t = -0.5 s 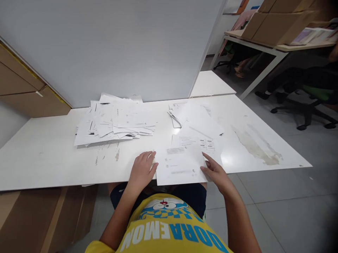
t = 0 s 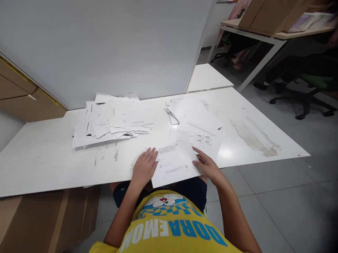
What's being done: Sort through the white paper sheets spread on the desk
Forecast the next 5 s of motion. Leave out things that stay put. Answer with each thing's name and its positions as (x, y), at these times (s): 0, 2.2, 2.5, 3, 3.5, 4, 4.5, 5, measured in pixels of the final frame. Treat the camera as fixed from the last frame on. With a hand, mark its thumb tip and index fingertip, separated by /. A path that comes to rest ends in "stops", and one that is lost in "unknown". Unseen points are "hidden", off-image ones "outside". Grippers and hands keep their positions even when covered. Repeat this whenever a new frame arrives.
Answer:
white sheet with small logos and sparse text: (175, 164) hidden (94, 119) stops
white printed form with table and bold numbers: (194, 141) (201, 145) (204, 150) (199, 163) (186, 157) (181, 160) stops
right hand: (192, 161)/(191, 147) (198, 157)/(205, 148) (200, 169)/(203, 157) (209, 181)/(198, 172) (207, 154)/(219, 138) (202, 159)/(198, 154) (201, 161)/(198, 157) (201, 161)/(200, 158)

